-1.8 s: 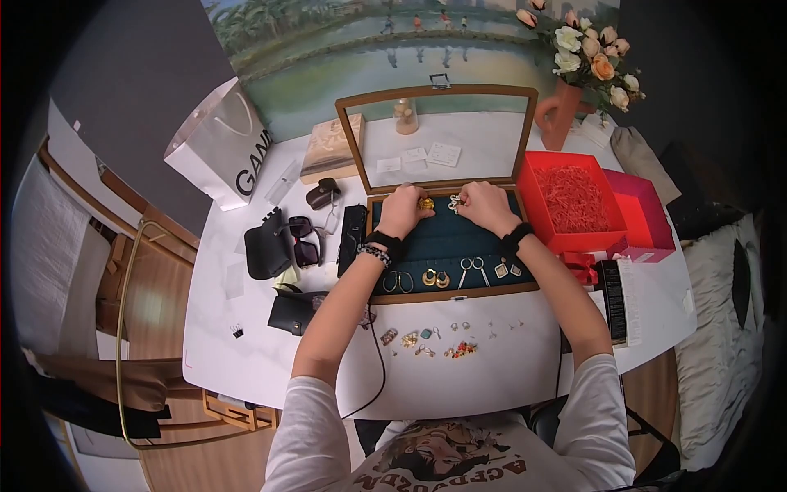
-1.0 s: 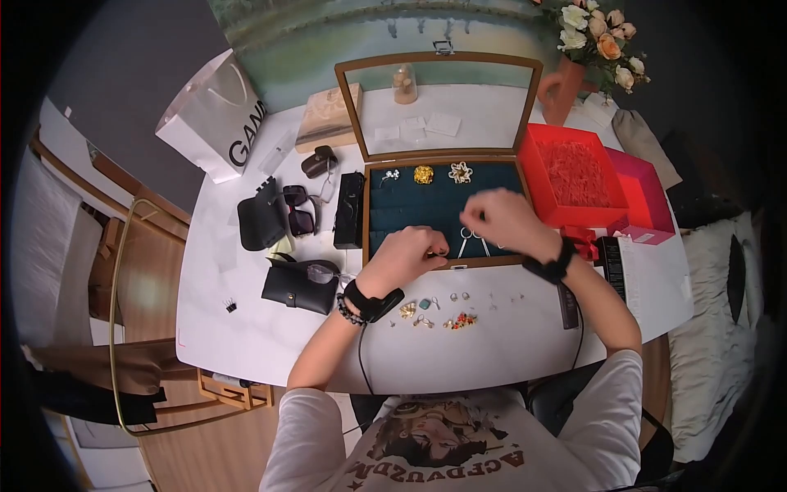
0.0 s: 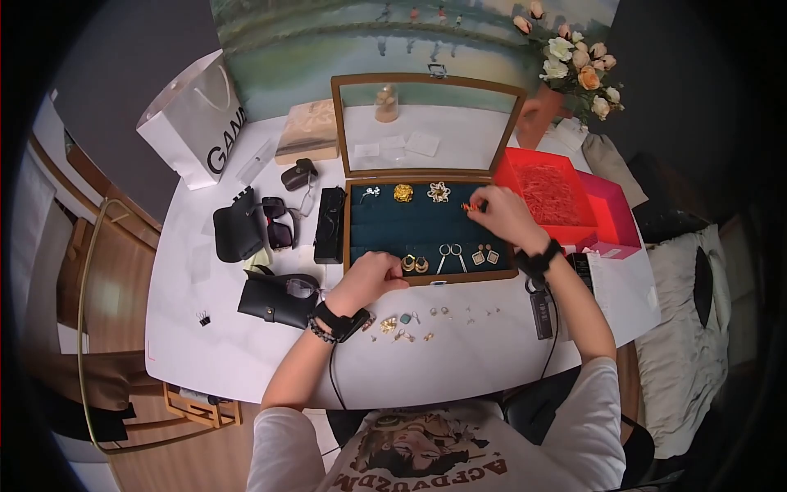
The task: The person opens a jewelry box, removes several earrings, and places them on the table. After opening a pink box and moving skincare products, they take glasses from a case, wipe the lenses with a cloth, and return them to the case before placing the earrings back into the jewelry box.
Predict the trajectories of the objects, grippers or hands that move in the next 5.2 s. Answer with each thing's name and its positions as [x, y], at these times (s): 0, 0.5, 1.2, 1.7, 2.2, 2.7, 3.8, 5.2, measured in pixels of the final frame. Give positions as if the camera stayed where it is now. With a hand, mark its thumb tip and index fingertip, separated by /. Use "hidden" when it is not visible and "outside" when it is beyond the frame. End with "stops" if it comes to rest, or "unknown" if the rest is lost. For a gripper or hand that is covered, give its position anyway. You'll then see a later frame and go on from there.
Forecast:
red and gold brooch: [470, 208] [465, 187] [470, 190] stops
cream pearl stud earring: [433, 311] [433, 311] [433, 311] [432, 310] hidden hidden [366, 227] [361, 220]
cream pearl stud earring: [444, 310] [444, 310] [444, 310] [443, 310] hidden hidden hidden [371, 228]
left hand: [406, 286]/[396, 279] [405, 287]/[394, 280] [404, 285]/[395, 277] [435, 321]/[431, 310] [438, 312]/[436, 308] [379, 223]/[382, 222] [362, 224]/[361, 231] [355, 214]/[356, 220]
right hand: [473, 214]/[476, 205] [467, 194]/[471, 185] [453, 209]/[453, 206] [449, 311]/[453, 310] [449, 313]/[451, 311] [430, 283]/[431, 283] [376, 230]/[377, 229] [364, 218]/[363, 218]

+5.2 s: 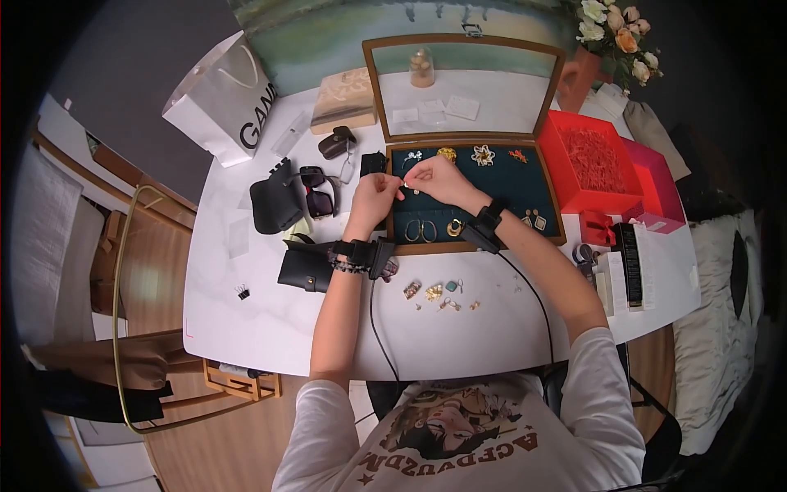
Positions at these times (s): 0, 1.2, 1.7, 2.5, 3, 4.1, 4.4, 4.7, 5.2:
left hand: [397, 178]/[398, 185] [403, 190]/[401, 193] [466, 314]/[469, 304] [439, 206]/[439, 204] [435, 192]/[437, 190] [408, 174]/[406, 170] [411, 186]/[413, 183] [413, 193]/[413, 188] [414, 192]/[413, 187]
right hand: [407, 182]/[405, 182] [422, 185]/[423, 182] [482, 310]/[484, 306] [488, 249]/[482, 244] [447, 188]/[445, 189] [447, 188]/[446, 190] [449, 189]/[448, 192] [441, 186]/[439, 188] [434, 193]/[436, 191]

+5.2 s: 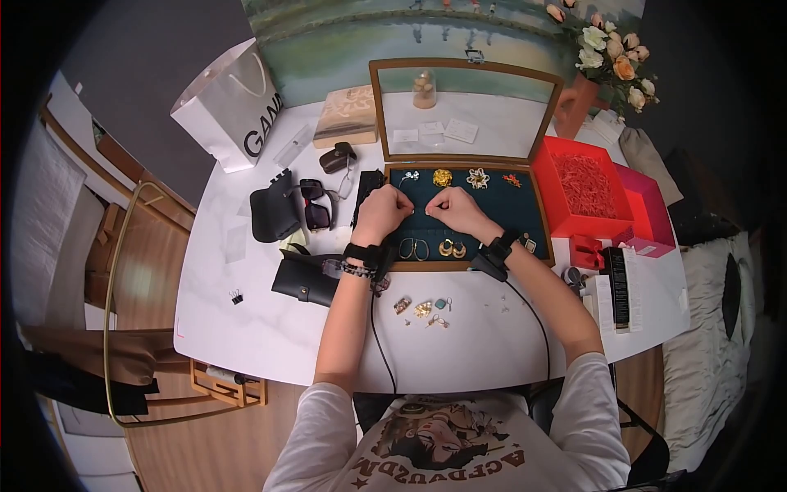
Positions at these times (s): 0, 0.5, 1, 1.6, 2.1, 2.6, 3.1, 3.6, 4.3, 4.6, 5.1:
small silver stud earring: [504, 310] [504, 310] [506, 309] [508, 307] hidden hidden hidden hidden hidden [459, 213] [459, 213]
left hand: [409, 211]/[408, 206] [419, 198]/[419, 193] [499, 302]/[503, 293] [509, 282]/[509, 281] [455, 209]/[455, 205] [450, 210]/[449, 206] [449, 210]/[447, 206] [448, 209]/[446, 207] [500, 240]/[499, 238] [514, 308]/[515, 297] [527, 298]/[524, 296]
right hand: [429, 213]/[430, 212] [460, 191]/[459, 194] [516, 317]/[517, 313] [517, 308]/[515, 304] [480, 213]/[478, 213] [462, 210]/[460, 209] [462, 210]/[458, 210] [464, 212]/[463, 212] [512, 256]/[512, 256] [542, 298]/[541, 297] [542, 297]/[540, 293]

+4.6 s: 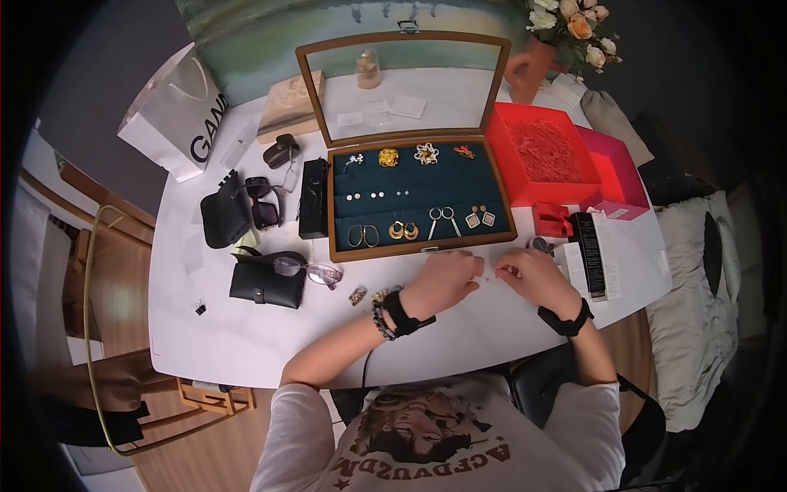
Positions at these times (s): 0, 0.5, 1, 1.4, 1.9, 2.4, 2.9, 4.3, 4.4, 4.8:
pink stud earring: [486, 279] hidden hidden hidden [435, 185] stops
left hand: [475, 287]/[475, 275] [489, 275]/[486, 273] [445, 198]/[448, 194] [425, 190]/[430, 189] [429, 186]/[427, 185] [416, 169]/[411, 163] [406, 163]/[402, 160] [449, 284]/[446, 276] [451, 286]/[449, 279] [452, 284]/[450, 283]
right hand: [505, 274]/[503, 273] [505, 273]/[503, 269] [489, 233]/[490, 232] [443, 183]/[441, 185] [441, 186]/[440, 186] [438, 187]/[438, 187] [443, 182]/[443, 183] [473, 288]/[474, 281] [472, 289]/[471, 281] [476, 271]/[474, 269]

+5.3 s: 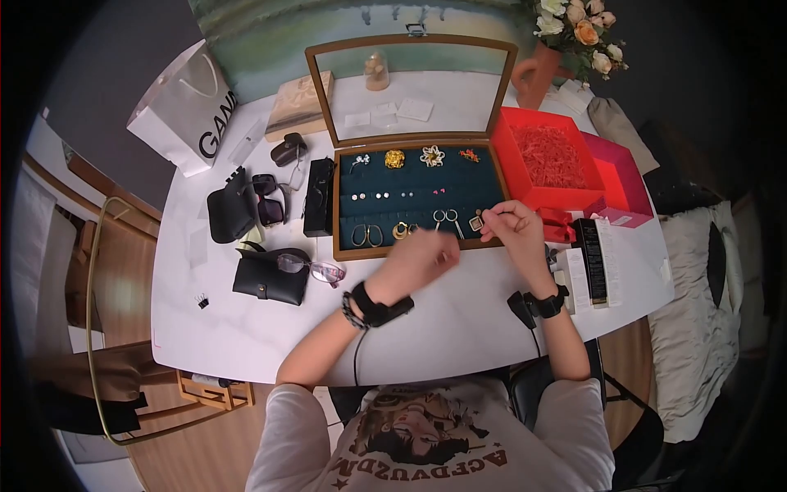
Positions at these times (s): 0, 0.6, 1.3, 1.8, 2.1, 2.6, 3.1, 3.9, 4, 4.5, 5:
tiny crystal stud earring: hidden hidden hidden hidden [435, 180] [451, 176] [470, 185] stops
left hand: [452, 259]/[451, 259] [403, 184]/[400, 182] [404, 187]/[402, 184] [411, 188]/[407, 187] [429, 181]/[431, 180] [444, 176]/[453, 177] [450, 221]/[447, 217] [444, 246]/[447, 236] [444, 246]/[447, 236] [435, 205]/[433, 201] [402, 276]/[400, 271]
right hand: [487, 217]/[487, 216] [476, 185]/[474, 181] [461, 187]/[461, 189] [465, 187]/[466, 189] [464, 172]/[461, 170] [458, 184]/[458, 175] [472, 181]/[471, 181] [476, 187]/[476, 186] [476, 187]/[477, 186] [492, 172]/[486, 170] [447, 258]/[445, 258]

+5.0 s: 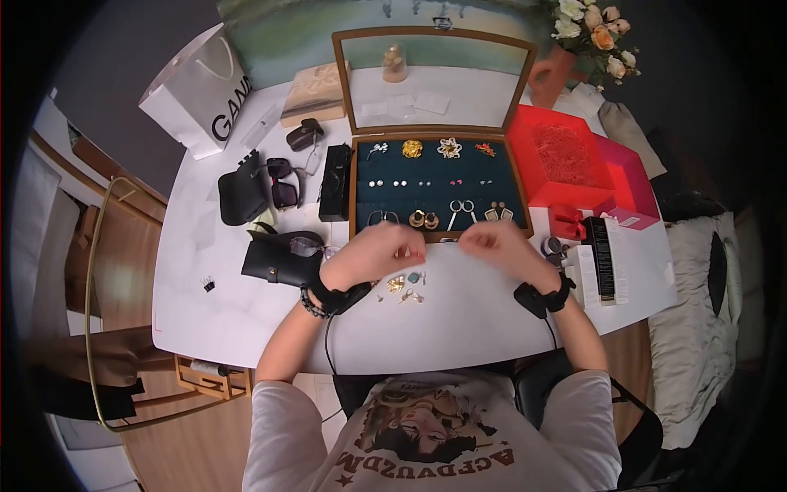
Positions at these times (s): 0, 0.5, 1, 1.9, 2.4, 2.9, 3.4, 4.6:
pink and gold oblong brooch: hidden [372, 281] [378, 235] [371, 168] stops
gold and pearl brooch: [396, 283] [390, 285] [392, 280] [396, 164] stops
left hand: [421, 261]/[419, 256] [374, 292]/[369, 278] [380, 245]/[374, 233] [374, 173]/[366, 167] [373, 171]/[364, 165] [374, 171]/[363, 165] [372, 172]/[362, 166] [421, 234]/[417, 231]
right hand: [465, 246]/[463, 247] [401, 283]/[404, 277] [405, 279]/[407, 278] [404, 161]/[403, 165] [397, 165]/[401, 163] [394, 170]/[398, 161] [398, 171]/[397, 160] [421, 285]/[429, 281]

